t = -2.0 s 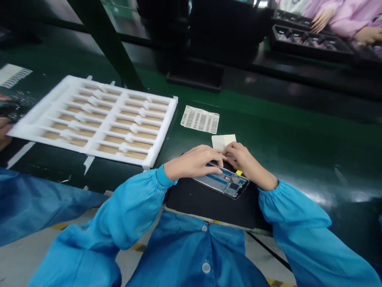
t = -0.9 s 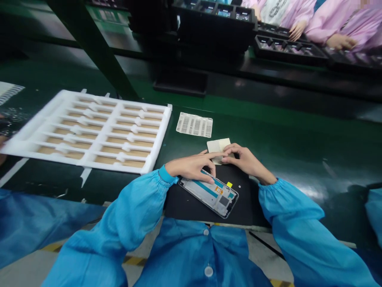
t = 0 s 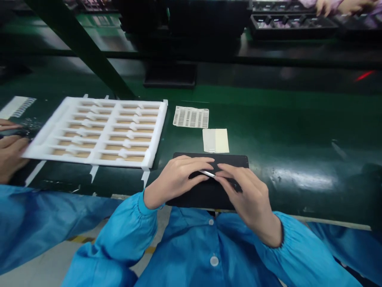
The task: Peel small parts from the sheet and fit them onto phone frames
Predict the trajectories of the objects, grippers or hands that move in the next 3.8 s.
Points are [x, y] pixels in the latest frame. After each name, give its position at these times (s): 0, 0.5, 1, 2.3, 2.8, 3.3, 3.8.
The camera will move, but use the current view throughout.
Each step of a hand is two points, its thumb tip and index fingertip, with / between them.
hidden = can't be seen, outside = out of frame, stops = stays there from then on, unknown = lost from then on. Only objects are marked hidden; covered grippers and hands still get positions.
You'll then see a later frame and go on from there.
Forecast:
phone frame with blue strips: [208, 175] [210, 168] [214, 166] [213, 166] [213, 167] [212, 167] [210, 167]
left hand: [208, 176]/[212, 168] [215, 168]/[215, 168] [217, 165]/[218, 165] [221, 166]/[218, 166] [222, 165]/[218, 166] [221, 167]/[218, 168] [205, 164]/[212, 157]
right hand: [222, 178]/[216, 165] [222, 169]/[222, 154] [224, 170]/[232, 156] [222, 173]/[227, 168] [222, 173]/[226, 169] [223, 176]/[224, 173] [224, 178]/[218, 174]

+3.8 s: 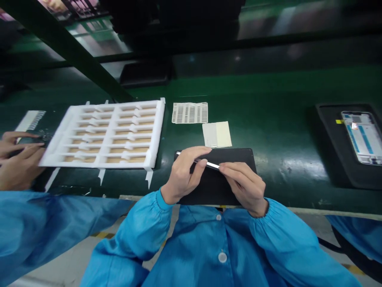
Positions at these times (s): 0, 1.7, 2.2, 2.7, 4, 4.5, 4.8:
phone frame with blue strips: [208, 164] [31, 173] [56, 165] [59, 157] stops
phone frame with blue strips: [364, 137] hidden hidden [352, 134] [165, 135] [153, 133] [164, 133]
shallow black tray: [352, 145] [352, 145] [352, 145] [352, 145] [354, 139] [234, 71] [207, 64]
left hand: [204, 161]/[210, 153] [52, 164]/[58, 160] [58, 158]/[56, 159] [157, 157]/[165, 148] [196, 125]/[199, 120] [199, 131]/[204, 134] [197, 129]/[200, 131]
right hand: [226, 173]/[218, 170] [216, 169]/[223, 156] [237, 154]/[237, 144] [337, 144]/[370, 139] [323, 155]/[354, 140] [246, 86]/[249, 83] [219, 86]/[217, 81]

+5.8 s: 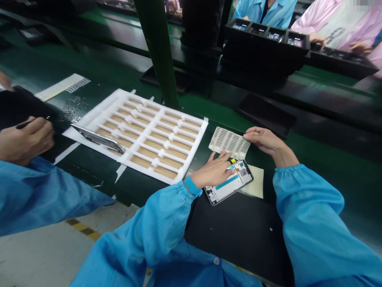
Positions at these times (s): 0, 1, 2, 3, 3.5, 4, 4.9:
phone frame with blue strips: [228, 182] [228, 182] [246, 211] [239, 231] [242, 226] [250, 228] [248, 231]
left hand: [235, 171]/[231, 173] [235, 172]/[229, 173] [256, 211]/[244, 206] [240, 229]/[237, 225] [239, 222]/[237, 219] [249, 227]/[245, 222] [248, 229]/[244, 223]
right hand: [243, 136]/[247, 134] [239, 137]/[244, 132] [306, 203]/[316, 194] [253, 238]/[249, 227] [259, 242]/[253, 231] [247, 188]/[246, 191] [254, 185]/[255, 188]

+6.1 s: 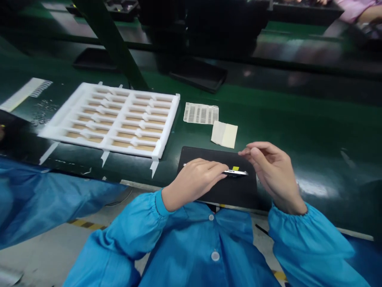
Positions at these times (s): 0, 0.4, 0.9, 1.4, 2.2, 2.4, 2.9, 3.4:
left hand: [225, 176]/[227, 170] [234, 177]/[233, 165] [232, 167]/[232, 167] [230, 168]/[230, 163] [228, 171]/[230, 170] [228, 171]/[229, 170] [230, 173]/[230, 172] [221, 176]/[230, 176]
right hand: [251, 148]/[248, 147] [244, 163]/[244, 167] [233, 168]/[234, 166] [240, 164]/[236, 163] [240, 176]/[243, 176] [242, 175]/[242, 179] [242, 180]/[233, 176] [240, 181]/[249, 166]

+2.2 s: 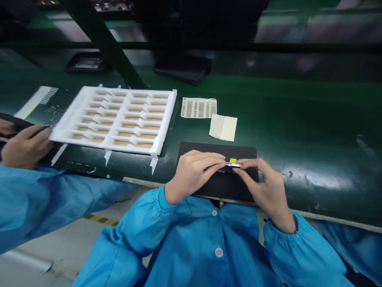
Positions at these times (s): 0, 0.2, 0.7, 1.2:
left hand: [223, 164]/[226, 163] [224, 164]/[225, 163] [226, 166]/[226, 165] [217, 170]/[226, 169]
right hand: [238, 168]/[240, 169] [240, 168]/[239, 172] [240, 173]/[230, 169] [238, 174]/[246, 158]

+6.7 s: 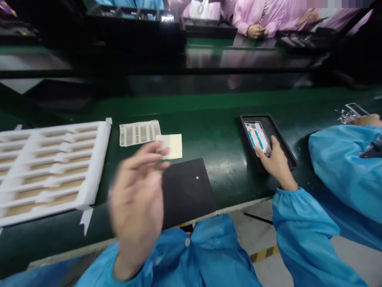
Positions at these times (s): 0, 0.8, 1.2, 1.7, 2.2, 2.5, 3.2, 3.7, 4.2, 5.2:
phone frame with blue strips: [258, 139] [207, 165] [166, 172] [167, 182] [156, 187] [160, 192] [147, 195] [157, 190] [159, 190] [144, 164]
shallow black tray: [268, 143] [268, 143] [252, 134] [131, 82] stops
left hand: [174, 165]/[180, 157] [203, 158]/[203, 152] [160, 162]/[167, 166] [164, 177]/[165, 179] [153, 179]/[157, 180] [161, 183]/[161, 184] [154, 187]/[161, 185] [159, 191]/[164, 187] [162, 188]/[166, 186] [144, 151]/[149, 148]
right hand: [258, 146]/[273, 135] [240, 158]/[246, 142] [235, 142]/[239, 140] [162, 113]/[160, 113] [166, 161]/[165, 164] [169, 161]/[169, 163] [167, 176]/[167, 173] [170, 184]/[167, 181] [183, 185]/[165, 186] [147, 125]/[146, 128]

